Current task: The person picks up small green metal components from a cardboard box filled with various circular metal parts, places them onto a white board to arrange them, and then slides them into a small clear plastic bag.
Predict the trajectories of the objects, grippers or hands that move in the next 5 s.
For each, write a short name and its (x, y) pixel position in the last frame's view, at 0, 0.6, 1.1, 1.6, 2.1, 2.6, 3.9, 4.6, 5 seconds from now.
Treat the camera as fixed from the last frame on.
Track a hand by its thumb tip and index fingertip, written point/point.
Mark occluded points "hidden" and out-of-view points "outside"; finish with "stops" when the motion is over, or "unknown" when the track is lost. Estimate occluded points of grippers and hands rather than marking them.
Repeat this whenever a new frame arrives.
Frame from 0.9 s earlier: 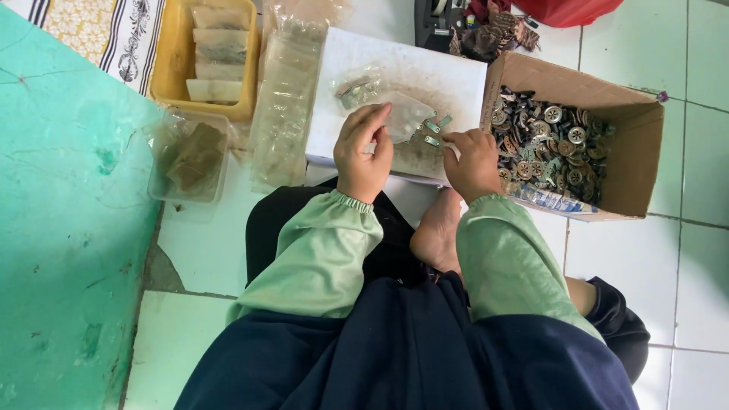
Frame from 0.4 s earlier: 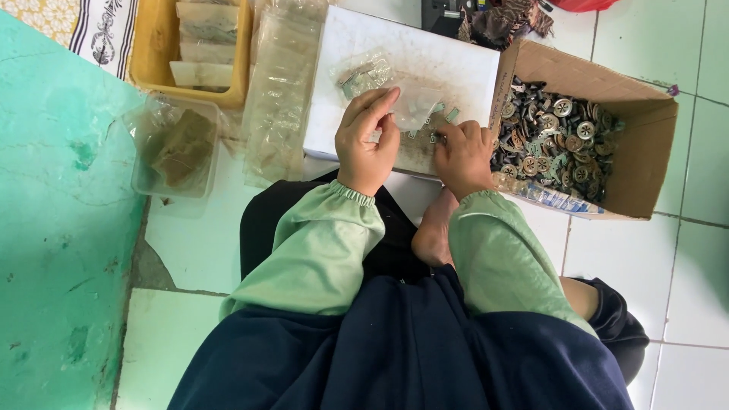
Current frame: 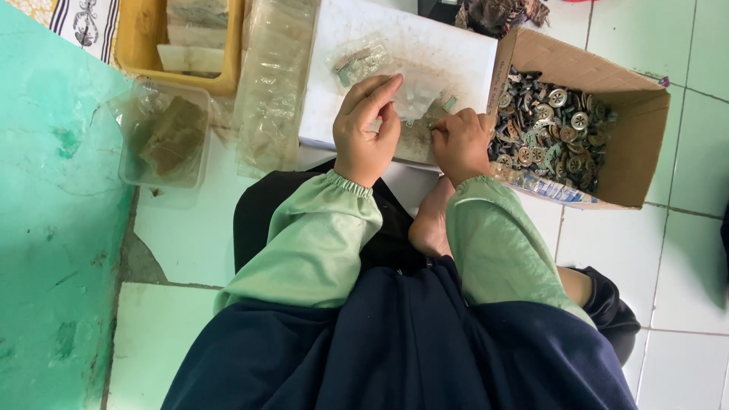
small clear plastic bag: (418, 93) (417, 98) (415, 93) (421, 96) (413, 89) (396, 74) (400, 80) stops
small green metal piece: (434, 129) (432, 125) (433, 123) (420, 114) (397, 98) (386, 90) (387, 90) stops
small green metal piece: (450, 102) (450, 102) (450, 102) (450, 102) (450, 102) hidden (447, 118) (447, 121) (438, 119)
left hand: (384, 99)/(397, 79) (387, 104)/(399, 81) (385, 98)/(395, 76) (391, 102)/(402, 79) (379, 95)/(389, 69) (363, 86)/(369, 56) (368, 88)/(377, 63) stops
right hand: (439, 131)/(436, 127) (436, 132)/(438, 126) (437, 130)/(433, 121) (456, 111)/(460, 112) (444, 66)/(452, 48) (457, 98)/(447, 93) (457, 124)/(445, 109) (442, 125)/(449, 124) (443, 124)/(443, 124)

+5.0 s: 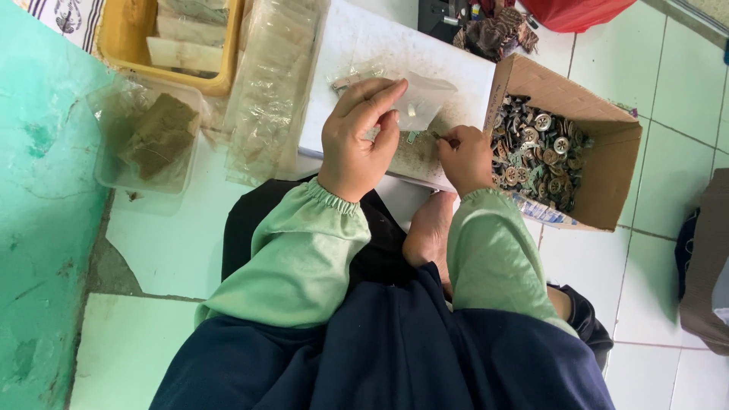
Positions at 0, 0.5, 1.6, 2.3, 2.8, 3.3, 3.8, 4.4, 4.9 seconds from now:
small clear plastic bag: (423, 102) (424, 115) (425, 130) (417, 144) (436, 205) (437, 254) (451, 138) (414, 122) (413, 119)
small green metal piece: (436, 136) (438, 103) hidden hidden (493, 241) hidden hidden hidden hidden
left hand: (386, 107)/(401, 85) (391, 116)/(410, 94) (390, 135)/(404, 115) (381, 154)/(401, 135) (401, 198)/(434, 184) (390, 241)/(429, 231) (411, 93)/(435, 88) (388, 128)/(401, 114) (384, 126)/(397, 113)
right hand: (442, 141)/(442, 141) (439, 101)/(446, 91) (387, 193)/(387, 192) (380, 194)/(373, 192) (486, 258)/(479, 261) (461, 263)/(465, 260) (507, 107)/(506, 117) (414, 130)/(424, 117) (420, 131)/(422, 128)

